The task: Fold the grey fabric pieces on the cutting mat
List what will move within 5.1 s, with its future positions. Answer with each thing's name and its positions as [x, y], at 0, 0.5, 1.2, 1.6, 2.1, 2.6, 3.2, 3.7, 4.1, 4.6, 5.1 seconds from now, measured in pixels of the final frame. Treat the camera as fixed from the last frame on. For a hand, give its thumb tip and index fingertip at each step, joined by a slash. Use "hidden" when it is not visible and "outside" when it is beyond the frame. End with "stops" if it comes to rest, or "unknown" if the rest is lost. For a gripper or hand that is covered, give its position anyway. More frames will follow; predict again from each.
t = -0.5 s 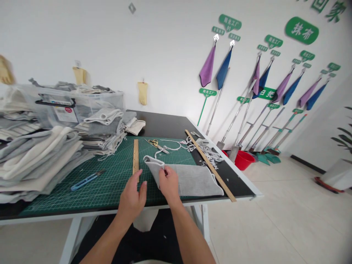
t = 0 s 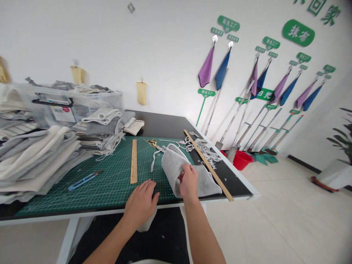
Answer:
grey fabric piece with white edging: hidden hidden [189, 179] [191, 180] [183, 183] [158, 183] [157, 186] [158, 188] [159, 189] [159, 189] [159, 175]
left hand: [156, 193]/[156, 183] [157, 193]/[157, 184] [157, 194]/[157, 185] [156, 194]/[157, 185] [151, 195]/[152, 183] [141, 206]/[150, 193] [142, 206]/[150, 200] [129, 212]/[151, 196] [132, 216]/[152, 197] [139, 204]/[151, 196] [143, 172]/[140, 166]

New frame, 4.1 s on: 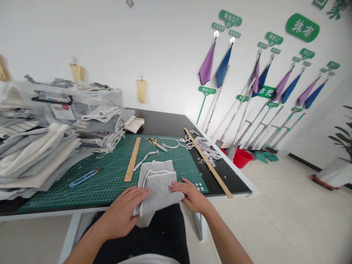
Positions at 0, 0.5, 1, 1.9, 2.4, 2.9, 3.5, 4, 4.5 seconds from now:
grey fabric piece with white edging: [158, 186] [159, 186] [159, 172] stops
left hand: [132, 212]/[151, 194] [139, 200]/[151, 193] [143, 169]/[140, 163] [158, 180]/[143, 166] [154, 182]/[150, 172] stops
right hand: [183, 197]/[171, 192] [180, 195]/[172, 190] [171, 167]/[175, 176] [171, 174]/[169, 167] [166, 176]/[168, 168] [173, 167]/[180, 162] [173, 168]/[178, 162] [207, 170]/[212, 170] [217, 171]/[219, 174]

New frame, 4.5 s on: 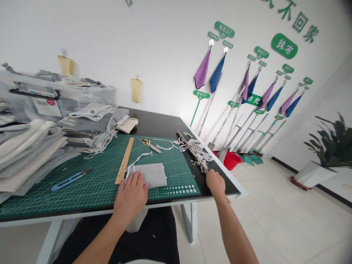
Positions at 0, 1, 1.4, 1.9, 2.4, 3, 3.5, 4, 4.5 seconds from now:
long wooden ruler: [197, 158] [181, 170] [170, 175] [181, 185] [179, 185] [203, 159] [200, 161] [199, 162] [200, 164]
right hand: [210, 173]/[211, 175] [207, 217]/[204, 218] [199, 222]/[194, 222] [215, 239]/[208, 237] [212, 240]/[206, 238] [211, 177]/[212, 178] [206, 176]/[209, 176] [205, 175]/[209, 175] [149, 188]/[149, 173]

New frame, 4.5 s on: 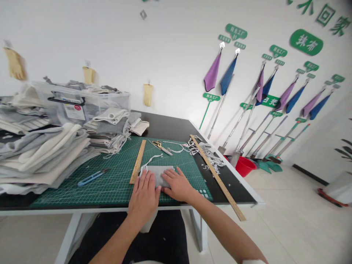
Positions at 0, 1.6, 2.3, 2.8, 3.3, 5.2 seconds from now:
grey fabric piece with white edging: [158, 175] [142, 171] [148, 106] [120, 107] [94, 109] [100, 114]
left hand: [159, 187]/[154, 173] [140, 199]/[146, 186] [138, 200]/[134, 189] [133, 201]/[130, 189] [123, 202]/[126, 192] [129, 202]/[128, 190]
right hand: [162, 190]/[162, 175] [145, 183]/[142, 189] [148, 108]/[149, 111] unknown

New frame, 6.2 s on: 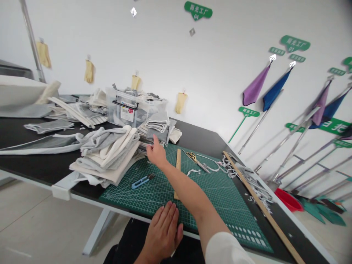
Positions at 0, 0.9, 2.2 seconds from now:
right hand: [149, 145]/[154, 134] [143, 149]/[143, 140] [146, 152]/[146, 147]

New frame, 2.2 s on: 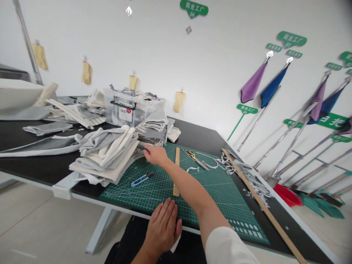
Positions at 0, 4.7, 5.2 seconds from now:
long wooden ruler: [256, 197] [265, 194] [276, 185]
right hand: [144, 151]/[144, 146] [300, 246]/[300, 249] [310, 251]/[303, 242]

